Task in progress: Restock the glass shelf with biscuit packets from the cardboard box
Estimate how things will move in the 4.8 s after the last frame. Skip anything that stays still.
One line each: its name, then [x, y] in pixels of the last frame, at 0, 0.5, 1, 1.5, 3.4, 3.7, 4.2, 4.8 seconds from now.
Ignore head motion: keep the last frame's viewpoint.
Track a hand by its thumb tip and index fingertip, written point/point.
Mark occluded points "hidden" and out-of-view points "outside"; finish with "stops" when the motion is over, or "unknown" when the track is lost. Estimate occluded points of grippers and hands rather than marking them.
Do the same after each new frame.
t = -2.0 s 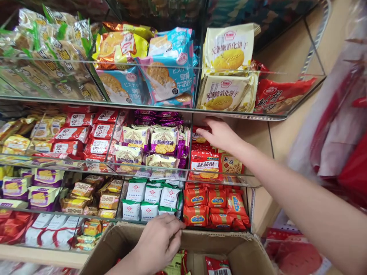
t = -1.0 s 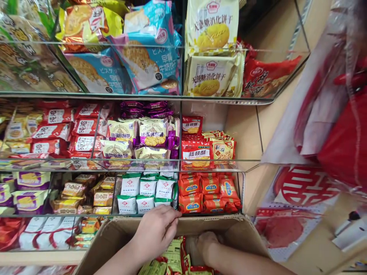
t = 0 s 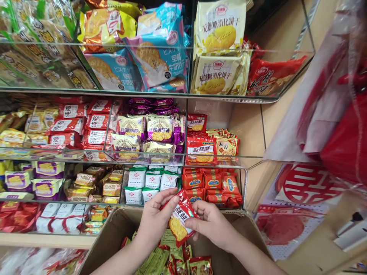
red walnut biscuit packet: [181, 218] [189, 206] [217, 155] [197, 125] stops
red walnut biscuit packet: hidden hidden hidden hidden outside outside outside [196, 236]
left hand: [180, 199]/[178, 192] [172, 203]/[180, 189] [172, 194]/[176, 193] [177, 203]/[182, 202] [185, 211]/[189, 209] [186, 211]/[190, 209] [185, 211]/[188, 208] [194, 235]/[193, 206]
right hand: [185, 223]/[186, 216] [197, 212]/[193, 200] [227, 164]/[224, 147] [200, 124]/[200, 114] unknown

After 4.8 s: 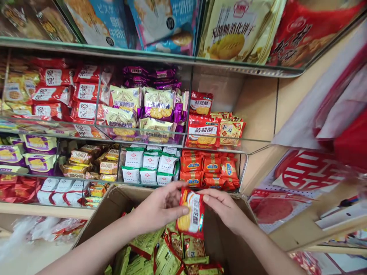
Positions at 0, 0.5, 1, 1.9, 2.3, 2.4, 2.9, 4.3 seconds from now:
red walnut biscuit packet: [192, 213] [235, 156] [202, 103] [199, 106] [202, 107] stops
red walnut biscuit packet: outside outside outside outside outside outside hidden [191, 210]
left hand: [189, 212]/[190, 186] [173, 184]/[174, 184] [171, 194]/[178, 192] [171, 194]/[178, 194] [173, 194]/[179, 193] [177, 194]/[181, 192] [181, 196]/[183, 193] [194, 223]/[195, 206]
right hand: [203, 198]/[195, 194] [227, 168]/[225, 158] [205, 104]/[204, 96] [200, 101]/[202, 95] [210, 91]/[210, 94] [219, 159]/[217, 161] outside [205, 205]/[203, 211]

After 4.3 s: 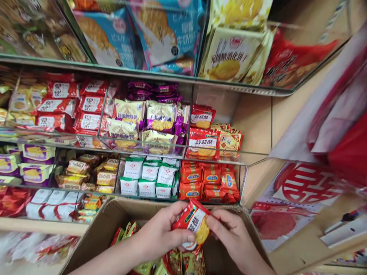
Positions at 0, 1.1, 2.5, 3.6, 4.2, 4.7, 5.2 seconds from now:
red walnut biscuit packet: [193, 225] [203, 113] [204, 116] stops
left hand: [196, 238]/[197, 220] [168, 190]/[170, 194] [174, 198]/[177, 195] [177, 201]/[179, 197] [175, 201]/[178, 199] [187, 229]/[189, 205] [192, 222]/[191, 209]
right hand: [208, 219]/[205, 225] [208, 116]/[211, 110] [215, 199]/[204, 190] outside outside [186, 227]/[188, 220] [197, 206]/[195, 210]

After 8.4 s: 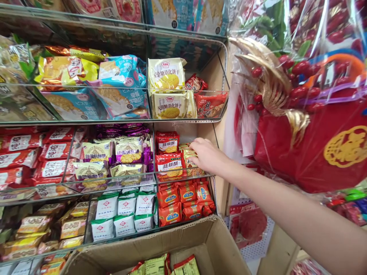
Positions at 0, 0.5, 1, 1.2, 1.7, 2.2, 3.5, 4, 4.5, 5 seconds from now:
yellow biscuit packet with red edges: hidden hidden outside [173, 270] [176, 260] [203, 143] [188, 153] [195, 163] stops
yellow biscuit packet with red edges: hidden hidden hidden hidden hidden hidden hidden hidden outside [173, 254]

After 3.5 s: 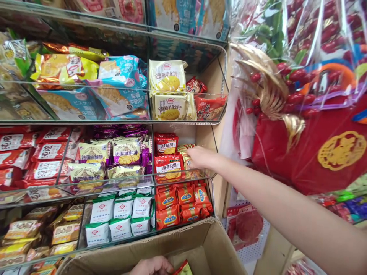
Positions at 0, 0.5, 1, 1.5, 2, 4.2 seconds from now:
yellow biscuit packet with red edges: [187, 155] [194, 165] stops
yellow biscuit packet with red edges: hidden hidden outside [171, 258] [162, 253] [181, 139]
right hand: [189, 167]/[190, 159] outside outside [177, 225]/[181, 239] [180, 253]/[165, 248] [181, 137]/[183, 135]

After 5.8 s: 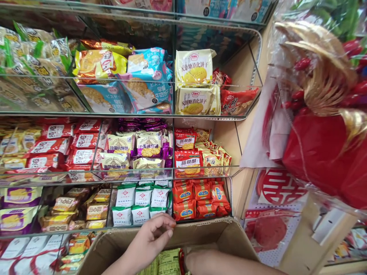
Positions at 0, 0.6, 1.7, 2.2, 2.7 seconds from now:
yellow biscuit packet with red edges: hidden [192, 257] [202, 134] stops
left hand: [172, 230]/[176, 228] [187, 260]/[186, 243] [169, 228]/[176, 218] [168, 233]/[176, 228] [167, 232]/[176, 227]

